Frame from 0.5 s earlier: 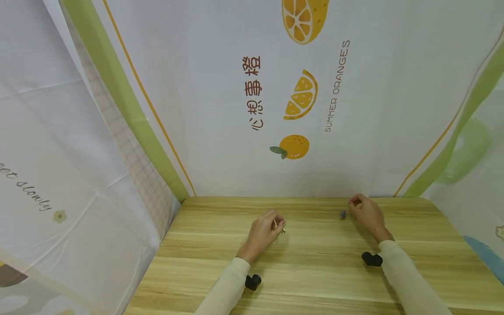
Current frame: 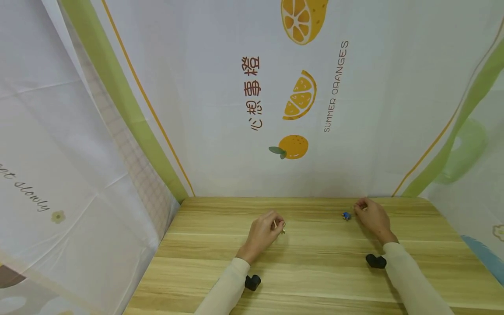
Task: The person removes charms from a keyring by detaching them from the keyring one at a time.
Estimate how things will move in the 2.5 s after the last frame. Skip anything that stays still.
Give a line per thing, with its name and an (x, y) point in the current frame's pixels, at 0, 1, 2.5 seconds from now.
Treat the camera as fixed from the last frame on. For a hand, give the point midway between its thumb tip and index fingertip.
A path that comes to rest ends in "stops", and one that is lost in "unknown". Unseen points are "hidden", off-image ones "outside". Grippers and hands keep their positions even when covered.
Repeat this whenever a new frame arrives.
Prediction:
small metal keyring with clasp: (283, 229) (283, 229) (269, 222)
left hand: (280, 224) (280, 224) (263, 217)
right hand: (352, 207) (358, 215) (341, 215)

